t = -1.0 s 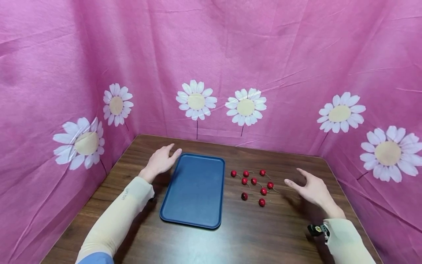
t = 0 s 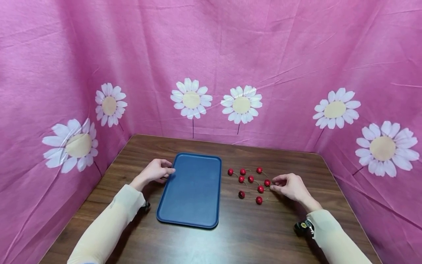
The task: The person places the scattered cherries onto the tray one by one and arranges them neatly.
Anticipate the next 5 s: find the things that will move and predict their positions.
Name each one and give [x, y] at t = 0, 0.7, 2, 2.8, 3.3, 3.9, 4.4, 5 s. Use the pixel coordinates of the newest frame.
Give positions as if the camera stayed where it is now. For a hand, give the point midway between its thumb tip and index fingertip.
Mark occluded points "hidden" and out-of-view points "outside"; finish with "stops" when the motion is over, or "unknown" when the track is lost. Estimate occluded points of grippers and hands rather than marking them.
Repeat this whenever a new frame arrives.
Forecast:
red cherry: [267, 183] [267, 183] [253, 163] [223, 154] [204, 157] [187, 161] [181, 164] [182, 163]
right hand: [277, 187] [275, 188] [263, 167] [231, 156] [210, 159] [192, 163] [185, 166] [187, 166]

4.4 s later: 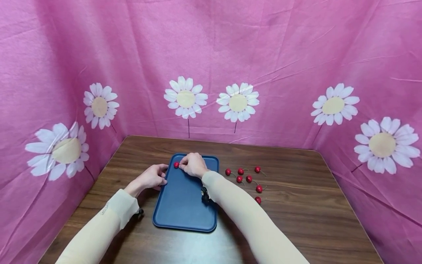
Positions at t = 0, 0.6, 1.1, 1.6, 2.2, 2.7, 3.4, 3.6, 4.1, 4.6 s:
right hand: [181, 167] [183, 167] [190, 161] [214, 159] [244, 164] [263, 167] [266, 173] stops

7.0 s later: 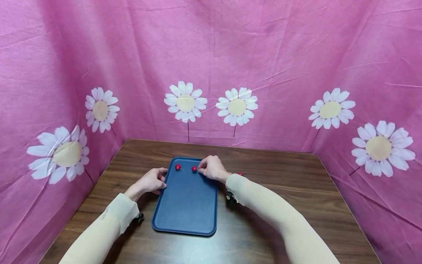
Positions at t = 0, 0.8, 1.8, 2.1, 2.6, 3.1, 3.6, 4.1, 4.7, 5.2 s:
right hand: [202, 171] [198, 172] [200, 172] [199, 172] [201, 171] [220, 170] [246, 173] [264, 184] [270, 194] [268, 195]

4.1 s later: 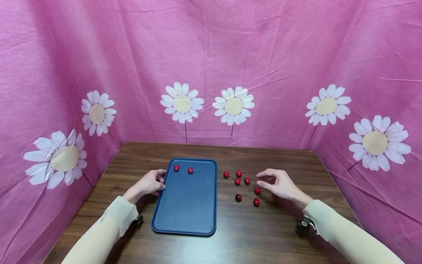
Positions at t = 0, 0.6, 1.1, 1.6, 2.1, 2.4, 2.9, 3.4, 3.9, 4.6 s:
red cherry: [258, 191] [258, 191] [257, 191] [257, 191] [257, 188] [257, 182] [251, 173] [239, 168] [223, 163] [209, 166]
right hand: [263, 182] [268, 193] [267, 194] [266, 194] [266, 190] [267, 185] [261, 176] [248, 171] [232, 166] [217, 166]

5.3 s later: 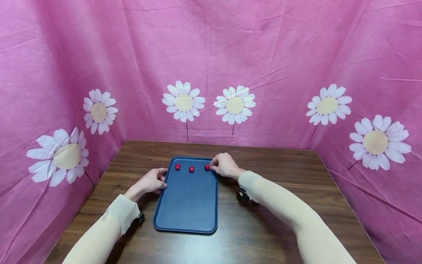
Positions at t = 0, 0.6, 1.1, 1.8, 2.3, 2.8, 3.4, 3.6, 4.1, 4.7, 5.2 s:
right hand: [214, 169] [213, 170] [214, 170] [221, 167] [231, 167] [243, 172] [258, 183] [261, 186] [269, 202] [267, 205] [264, 205]

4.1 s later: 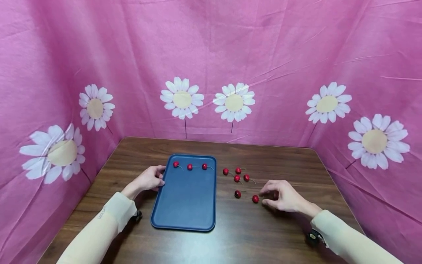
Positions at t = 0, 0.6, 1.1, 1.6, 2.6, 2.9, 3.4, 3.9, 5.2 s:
red cherry: [255, 199] [255, 199] [253, 199] [253, 196] [244, 177] [238, 174] [225, 164] [210, 167] [178, 171]
right hand: [267, 200] [265, 203] [262, 203] [262, 200] [253, 181] [246, 178] [233, 168] [217, 170] [183, 173]

